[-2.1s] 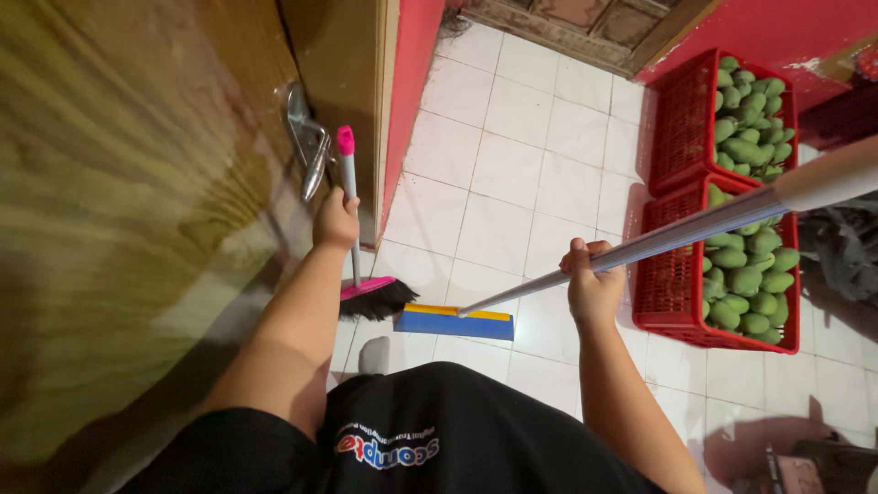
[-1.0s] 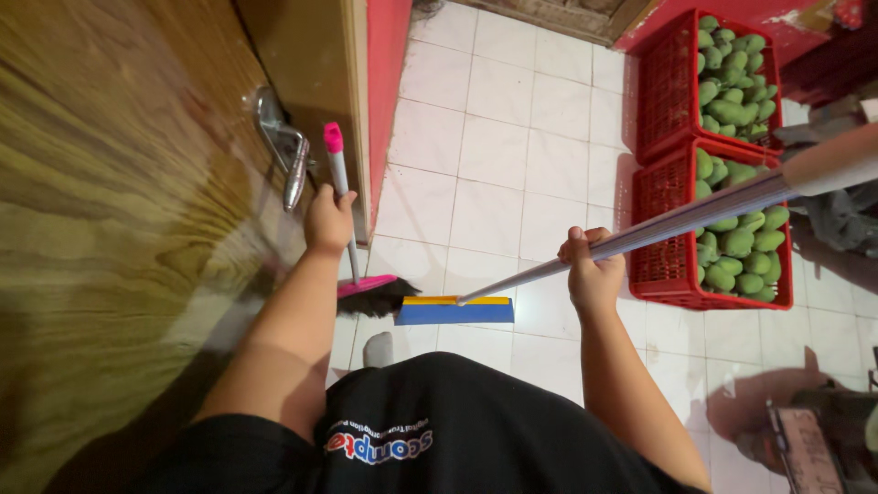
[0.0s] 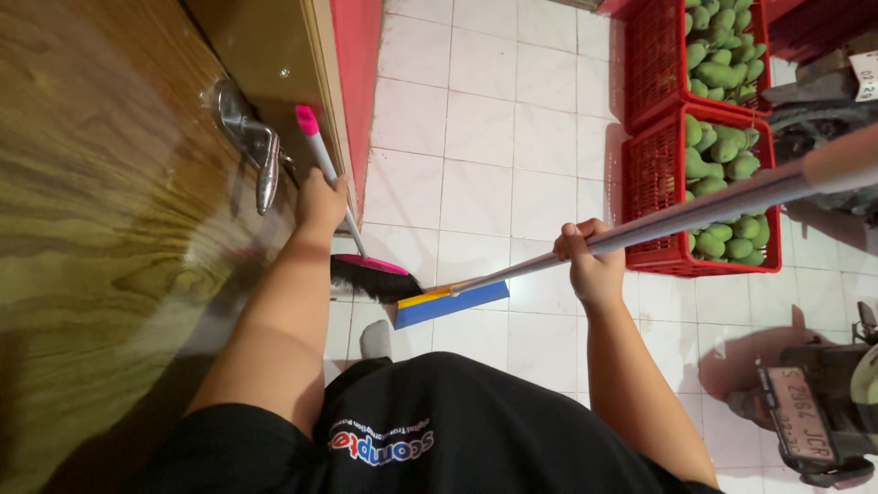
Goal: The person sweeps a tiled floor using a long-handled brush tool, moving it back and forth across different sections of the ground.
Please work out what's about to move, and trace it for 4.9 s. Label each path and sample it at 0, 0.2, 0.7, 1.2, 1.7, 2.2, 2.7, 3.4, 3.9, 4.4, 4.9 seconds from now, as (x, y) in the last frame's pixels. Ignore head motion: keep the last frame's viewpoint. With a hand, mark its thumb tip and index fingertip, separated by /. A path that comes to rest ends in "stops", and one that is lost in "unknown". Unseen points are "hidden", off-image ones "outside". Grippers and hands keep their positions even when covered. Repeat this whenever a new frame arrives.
pink broom with black bristles: (353, 231) (352, 229) (362, 224) (325, 189) (386, 186) stops
long-handled yellow and blue floor squeegee: (624, 236) (620, 232) (628, 237) (656, 266) (762, 360) (641, 401) (626, 361) (603, 350) (638, 374) (625, 433) (624, 394)
left hand: (346, 177)/(329, 179) (348, 177)/(327, 177) (353, 184)/(325, 169) (368, 196)/(349, 199) (552, 312)/(550, 296) (593, 396)/(588, 387) (573, 351)/(572, 344) (573, 348)/(560, 338) (593, 376)/(588, 368) (575, 429)/(575, 424) (588, 395)/(590, 389)
right hand: (567, 226)/(572, 243) (564, 223)/(566, 240) (571, 225)/(573, 242) (609, 236)/(609, 266) (724, 322)/(711, 339) (793, 478)/(758, 475) outside (717, 454)/(711, 457) outside outside outside

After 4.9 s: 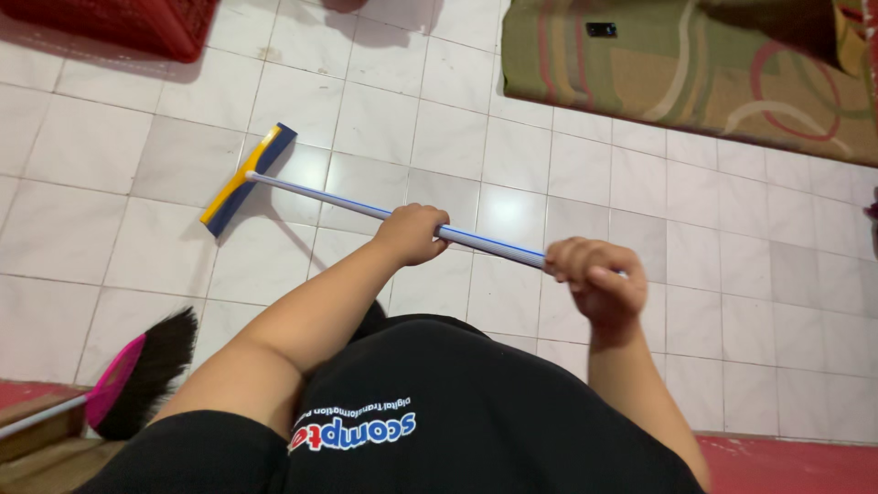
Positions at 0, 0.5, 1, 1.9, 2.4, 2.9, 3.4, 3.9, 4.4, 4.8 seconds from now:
long-handled yellow and blue floor squeegee: (460, 237) (520, 276) (451, 245) (499, 221) (450, 199) (414, 206) (371, 178) (359, 209) (424, 211) (487, 208)
left hand: (447, 241)/(441, 233) (510, 282)/(499, 272) (445, 245)/(436, 242) (493, 231)/(485, 221) (437, 201)/(431, 195) (414, 212)/(401, 204) (366, 175)/(354, 166) (344, 201)/(349, 190) (426, 202)/(415, 196) (479, 214)/(477, 201)
right hand: (597, 277)/(587, 294) (698, 350)/(687, 361) (566, 288)/(565, 306) (672, 253)/(663, 263) (588, 202)/(585, 213) (560, 166)/(564, 178) (511, 156)/(515, 171) (484, 204)/(495, 217) (592, 221)/(590, 232) (713, 230)/(695, 238)

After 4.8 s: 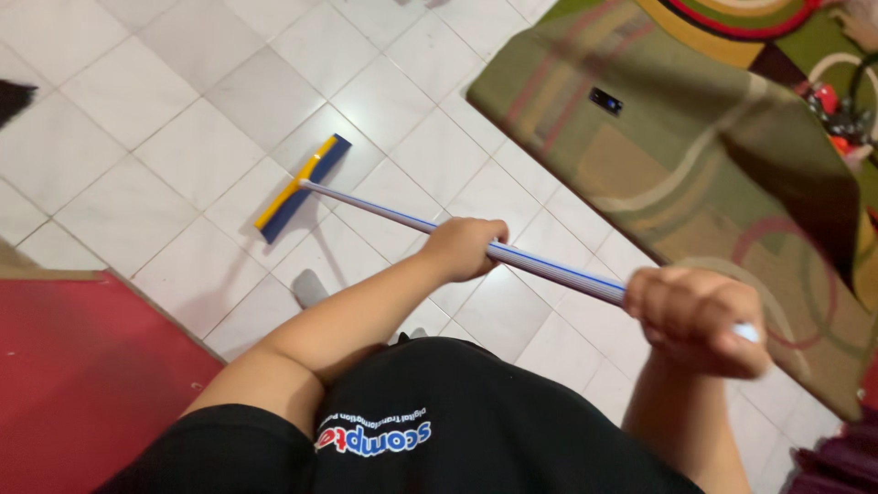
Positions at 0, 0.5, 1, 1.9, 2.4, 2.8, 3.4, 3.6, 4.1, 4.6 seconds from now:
long-handled yellow and blue floor squeegee: (510, 255) (517, 259) (474, 249) (511, 267) (519, 281) (559, 301) (493, 277) (548, 305) (577, 322) (534, 292)
left hand: (499, 260)/(501, 247) (500, 261)/(503, 249) (465, 250)/(463, 242) (497, 269)/(497, 255) (499, 277)/(507, 268) (544, 301)/(546, 288) (482, 270)/(475, 262) (529, 310)/(528, 297) (554, 324)/(548, 311) (508, 288)/(505, 281)
right hand: (726, 346)/(706, 349) (714, 353)/(696, 357) (610, 325)/(608, 339) (645, 371)/(638, 380) (657, 378)/(634, 393) (728, 444)/(702, 453) (598, 367)/(588, 382) (727, 433)/(698, 445) (800, 477)/(763, 482) (696, 404)/(671, 419)

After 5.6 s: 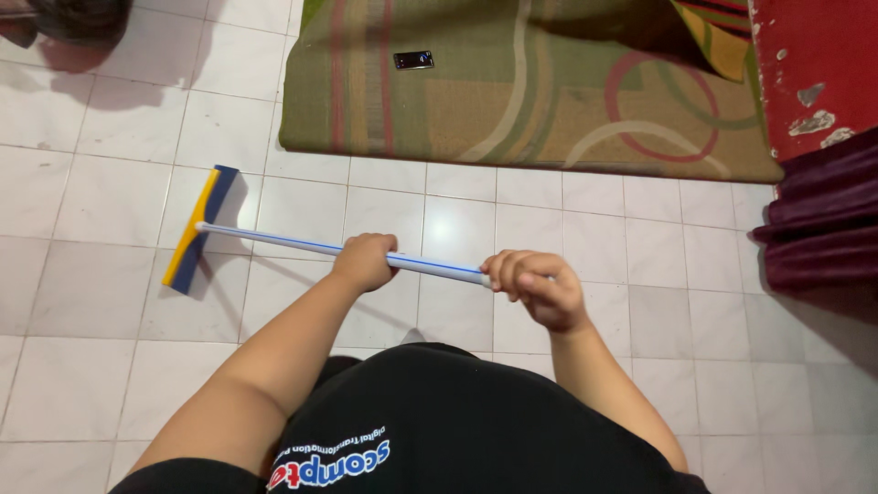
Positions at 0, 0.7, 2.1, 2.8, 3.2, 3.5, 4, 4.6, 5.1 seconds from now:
long-handled yellow and blue floor squeegee: (406, 262) (477, 264) (319, 239) (451, 247) (413, 252) (377, 270) (473, 263) (481, 246) (486, 249)
left hand: (399, 263)/(392, 255) (475, 275)/(464, 269) (333, 249)/(323, 244) (460, 260)/(451, 255) (422, 264)/(414, 260) (382, 276)/(376, 274) (475, 277)/(463, 276) (473, 258)/(463, 265) (479, 262)/(467, 268)
right hand: (531, 277)/(528, 302) (693, 291)/(664, 302) (403, 244)/(416, 254) (644, 248)/(636, 261) (566, 256)/(565, 267) (487, 268)/(493, 290) (657, 273)/(638, 290) (647, 206)/(643, 250) (634, 222)/(633, 234)

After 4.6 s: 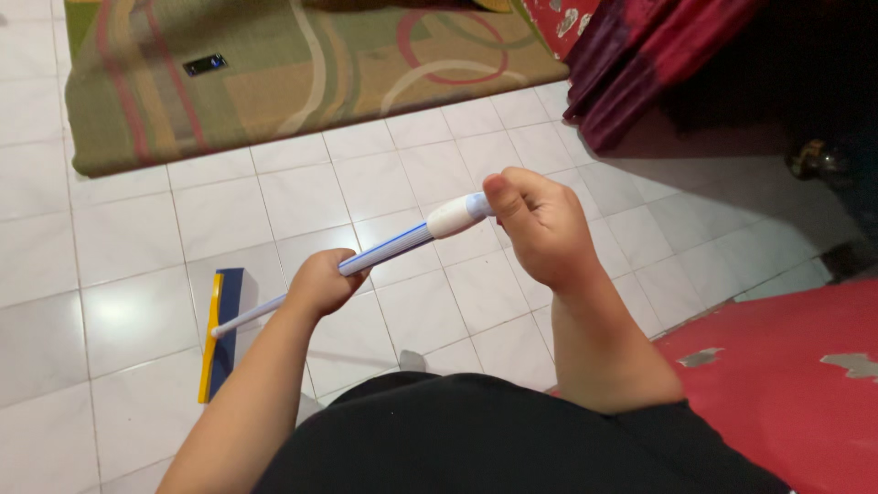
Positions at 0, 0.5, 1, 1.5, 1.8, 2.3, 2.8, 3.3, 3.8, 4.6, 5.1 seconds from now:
long-handled yellow and blue floor squeegee: (364, 259) (371, 260) (387, 271) (407, 275) (379, 270) (290, 288) (391, 270) (262, 296) (371, 270) (302, 276) (364, 267)
left hand: (366, 268)/(359, 278) (374, 268)/(365, 278) (381, 282)/(374, 284) (414, 279)/(401, 275) (391, 275)/(382, 269) (294, 295)/(289, 291) (398, 279)/(390, 273) (275, 288)/(265, 293) (381, 275)/(372, 266) (315, 276)/(309, 272) (375, 273)/(365, 268)
right hand: (498, 181)/(511, 222) (493, 199)/(498, 208) (527, 237)/(515, 262) (541, 339)/(544, 345) (508, 323)/(510, 330) (383, 293)/(402, 308) (575, 292)/(568, 311) (371, 287)/(387, 311) (653, 293)/(573, 286) (441, 250)/(445, 265) (581, 223)/(567, 238)

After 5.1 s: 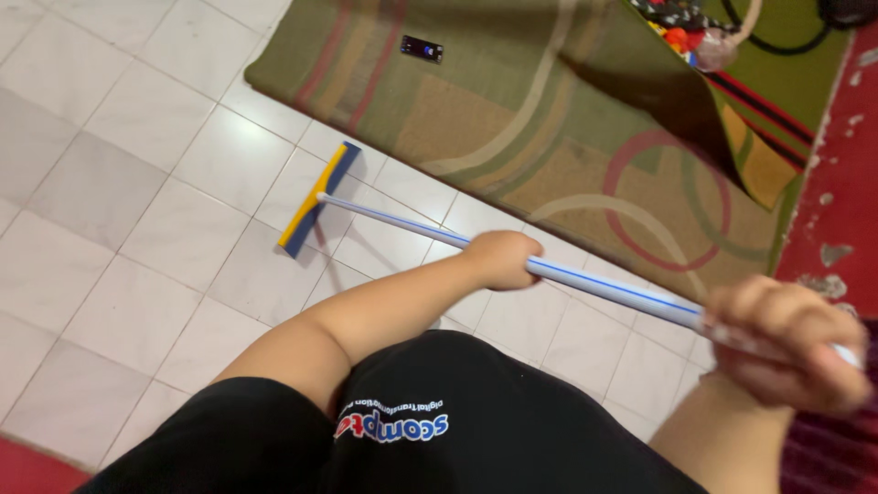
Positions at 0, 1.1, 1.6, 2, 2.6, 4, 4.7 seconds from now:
long-handled yellow and blue floor squeegee: (547, 270) (546, 255) (455, 241) (420, 242) (654, 318) (488, 246) (398, 215)
left hand: (538, 281)/(530, 272) (536, 266)/(530, 255) (453, 246)/(442, 241) (408, 251)/(402, 246) (618, 318)/(610, 310) (479, 252)/(473, 248) (401, 214)/(387, 219)
right hand: (824, 363)/(786, 368) (825, 307)/(762, 321) (622, 281)/(613, 295) (537, 255)/(535, 277) outside/(871, 473) (669, 286)/(650, 315) (520, 203)/(514, 231)

